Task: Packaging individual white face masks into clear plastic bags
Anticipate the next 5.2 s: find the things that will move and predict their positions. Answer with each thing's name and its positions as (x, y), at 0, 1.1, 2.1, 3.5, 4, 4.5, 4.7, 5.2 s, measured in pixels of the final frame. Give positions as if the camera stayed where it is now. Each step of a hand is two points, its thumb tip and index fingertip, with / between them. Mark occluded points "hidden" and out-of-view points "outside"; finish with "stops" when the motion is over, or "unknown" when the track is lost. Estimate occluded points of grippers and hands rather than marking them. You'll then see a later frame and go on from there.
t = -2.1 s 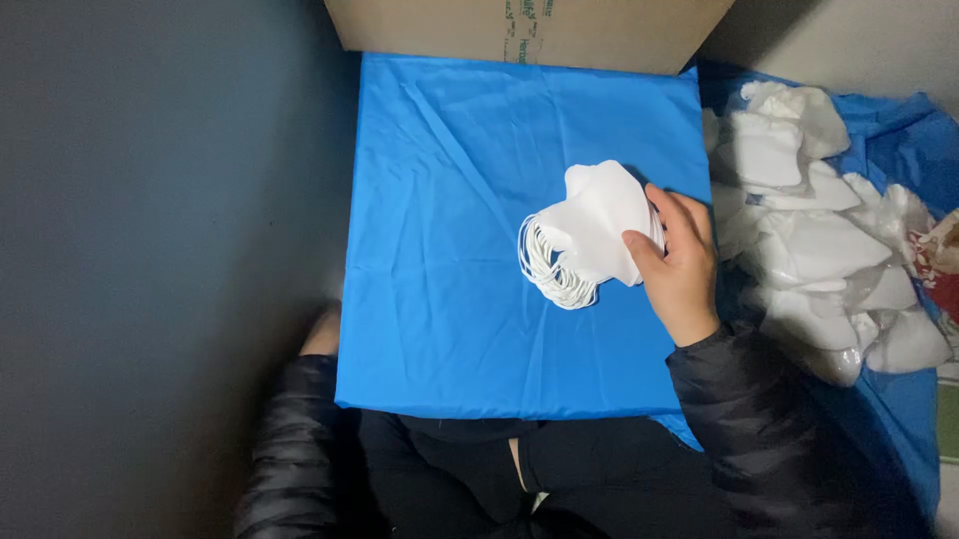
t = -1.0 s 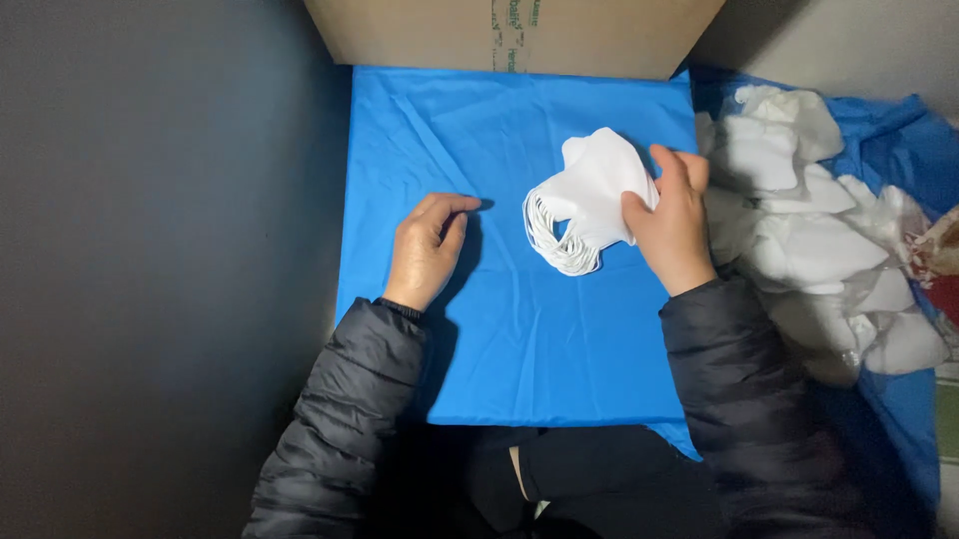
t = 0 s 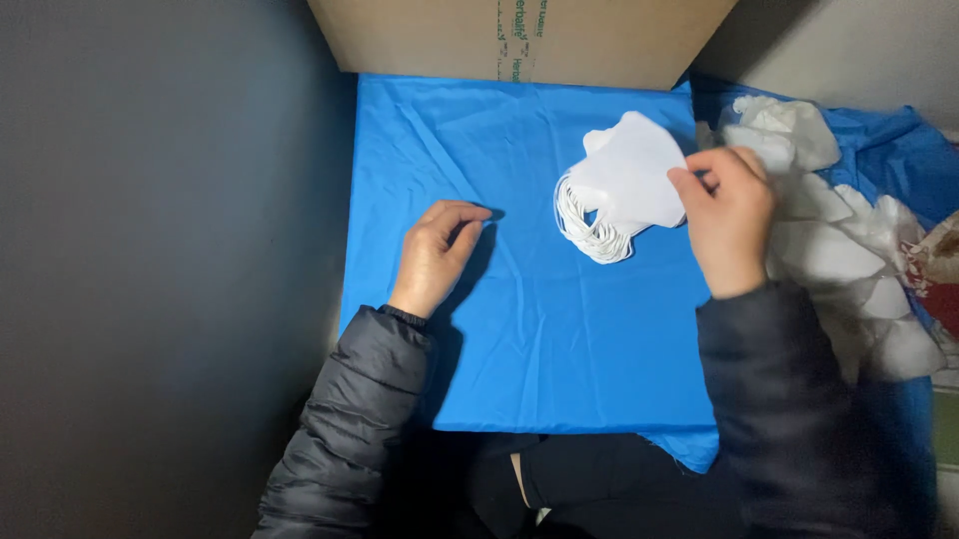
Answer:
stack of white face masks: (614, 195) (628, 180) stops
clear plastic bag: hidden hidden hidden hidden (181, 273) (424, 115) (426, 150) (426, 150)
white face mask: (632, 174) (510, 266) (514, 264) (514, 264) (514, 264) hidden hidden hidden
white face mask: hidden hidden (627, 179) (647, 178) (627, 220) (519, 258) (516, 259) (512, 256)
left hand: (480, 225)/(490, 217) (449, 269)/(451, 247) (444, 249)/(440, 229) (353, 320)/(355, 310) (210, 310)/(221, 288) (432, 183)/(443, 123) (493, 268)/(465, 207) (448, 263)/(452, 232)
right hand: (674, 172)/(689, 170) (552, 267)/(538, 244) (641, 199)/(660, 169) (668, 193)/(677, 187) (653, 247)/(638, 229) (559, 270)/(540, 246) (552, 265)/(533, 229) (550, 265)/(536, 241)

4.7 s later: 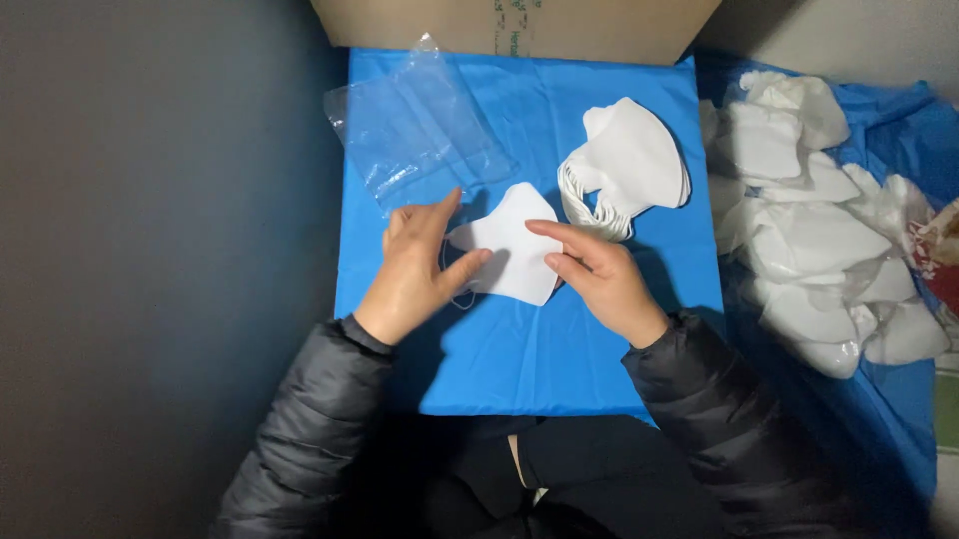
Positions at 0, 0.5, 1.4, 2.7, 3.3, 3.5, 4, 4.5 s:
left hand: (486, 257)/(457, 194) (441, 251)/(445, 219) (437, 261)/(441, 236) (468, 281)/(433, 200) (442, 259)/(454, 234) (428, 273)/(449, 236) (451, 259)/(448, 230) (453, 261)/(452, 234)
right hand: (546, 253)/(526, 217) (545, 252)/(530, 229) (648, 178)/(689, 140) (569, 265)/(563, 242) (557, 261)/(544, 236) (550, 257)/(534, 240) (644, 173)/(696, 126) (657, 164)/(668, 147)

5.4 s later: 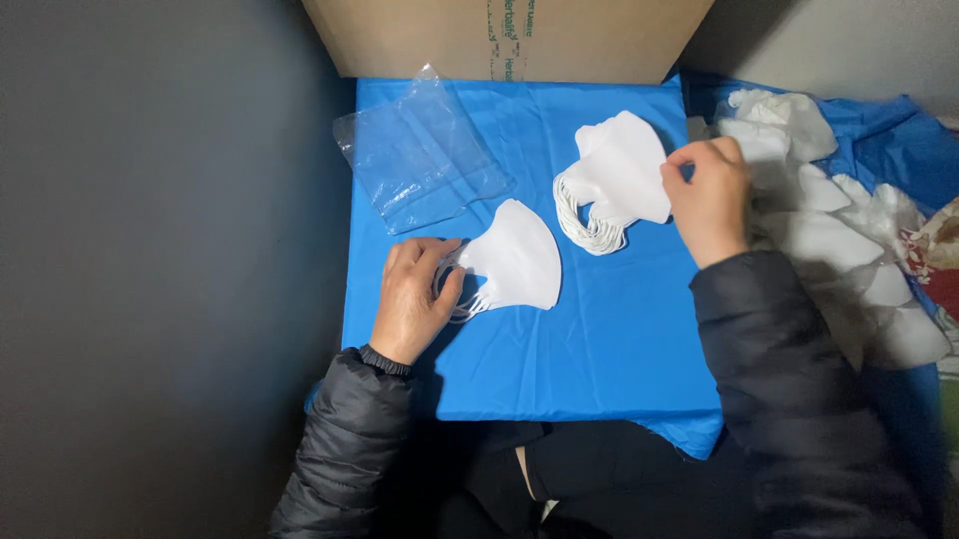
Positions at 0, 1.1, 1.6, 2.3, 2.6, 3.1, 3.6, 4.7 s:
white face mask: (623, 169) (513, 245) (512, 256) (514, 258) (514, 258) (514, 258) (514, 258) hidden
white face mask: hidden hidden hidden hidden (622, 174) (623, 170) (624, 170) (516, 245)
left hand: (461, 271)/(459, 245) (450, 266)/(441, 233) (445, 276)/(449, 249) (457, 268)/(448, 247) (457, 266)/(448, 245) (456, 268)/(451, 246) (455, 265)/(449, 244) (447, 267)/(443, 224)
right hand: (669, 169)/(676, 165) (559, 248)/(560, 203) (558, 250)/(537, 232) (643, 190)/(677, 144) (639, 191)/(666, 154) (639, 190)/(669, 147) (641, 192)/(662, 146) (561, 247)/(560, 212)

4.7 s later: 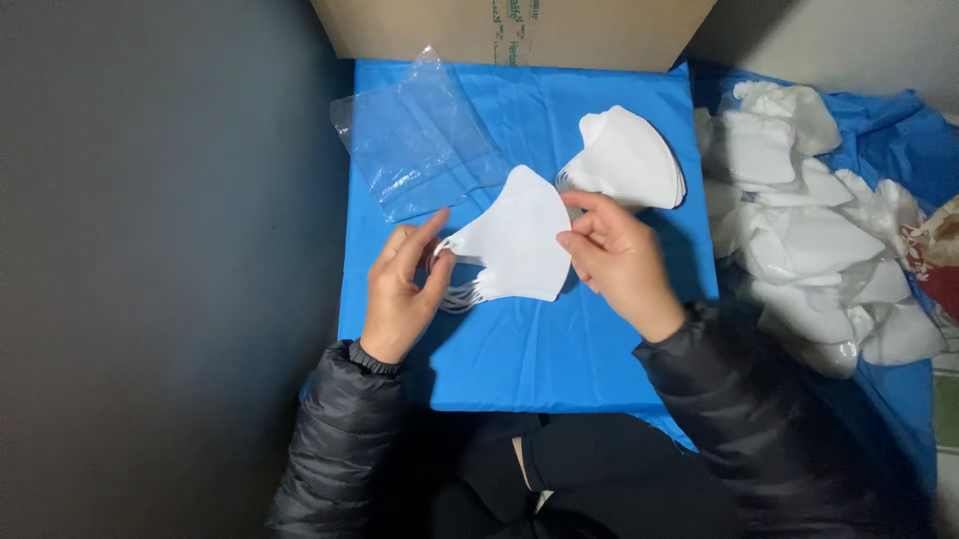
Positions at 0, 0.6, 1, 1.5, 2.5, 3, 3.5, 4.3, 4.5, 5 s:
white face mask: (517, 237) (513, 247) (521, 257) (521, 257) (521, 257) (521, 257) hidden hidden hidden hidden
white face mask: hidden hidden hidden hidden (624, 161) (624, 153) (523, 236) (520, 251) stops
left hand: (445, 258)/(442, 213) (443, 267)/(451, 242) (460, 280)/(467, 257) (458, 266)/(457, 236) (451, 262)/(451, 240) (456, 254)/(448, 225) (451, 258)/(443, 215) (456, 268)/(451, 232) stops
right hand: (563, 239)/(562, 203) (553, 279)/(548, 269) (810, 435)/(797, 437) (708, 188)/(709, 157) (637, 177)/(671, 147) (653, 159)/(664, 157) (565, 248)/(565, 204) (620, 209)/(613, 192) (648, 176)/(683, 129) (642, 180)/(668, 143)

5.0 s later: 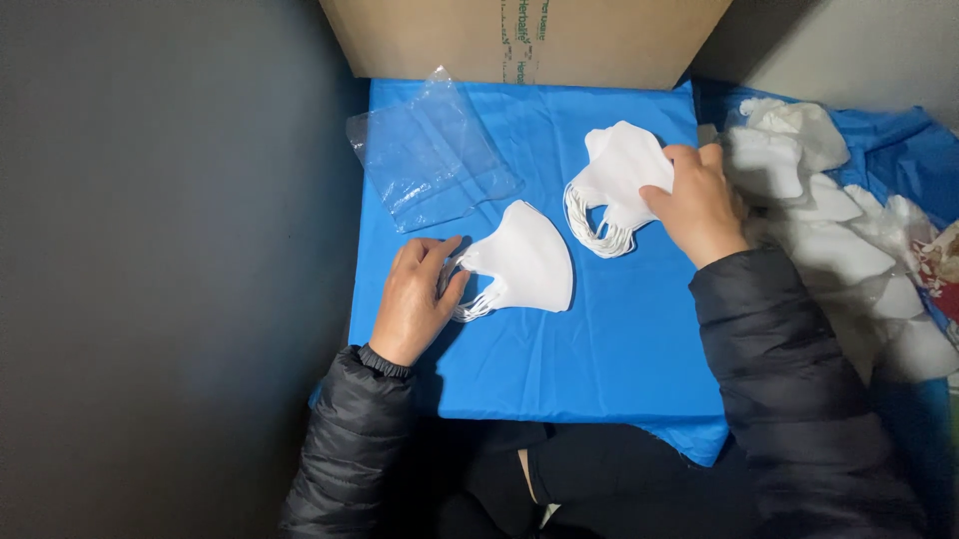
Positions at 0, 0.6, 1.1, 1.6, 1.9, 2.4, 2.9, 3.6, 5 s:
white face mask: (628, 177) (627, 183) (540, 241) (525, 257) stops
left hand: (464, 272)/(459, 241) (462, 266)/(457, 236) (481, 306)/(450, 211) (457, 275)/(464, 241) (451, 281)/(458, 252) (472, 272)/(454, 238) (470, 270)/(453, 238) (471, 272)/(453, 236) (473, 270)/(465, 240)
right hand: (646, 193)/(671, 157) (670, 178)/(677, 155) (609, 247)/(601, 235) (578, 259)/(562, 233) (572, 263)/(549, 247) (666, 196)/(672, 169) (647, 190)/(674, 159) (673, 175)/(673, 156) (633, 189)/(656, 161)

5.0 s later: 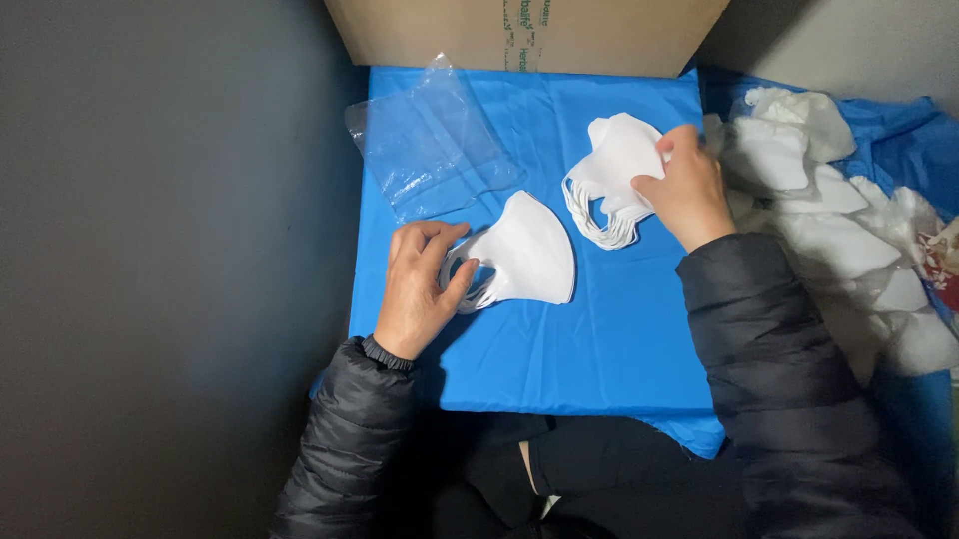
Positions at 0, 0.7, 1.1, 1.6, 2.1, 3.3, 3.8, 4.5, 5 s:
white face mask: (623, 166) (525, 236) (528, 247) (523, 250) (526, 252) (526, 252) hidden hidden hidden
white face mask: hidden hidden hidden hidden hidden (620, 156) (533, 241) (527, 251) (527, 251)
left hand: (475, 262)/(467, 231) (471, 273)/(444, 202) (462, 268)/(463, 228) (458, 279)/(464, 241) (475, 265)/(456, 228) (468, 264)/(457, 217) (459, 261)/(459, 222) (464, 271)/(465, 241) (469, 261)/(463, 234)
right hand: (638, 180)/(661, 151) (570, 239)/(545, 210) (569, 252)/(554, 223) (559, 261)/(546, 239) (662, 185)/(697, 144) (675, 165)/(670, 159) (581, 251)/(581, 202) (584, 241)/(573, 219) (656, 181)/(694, 150)

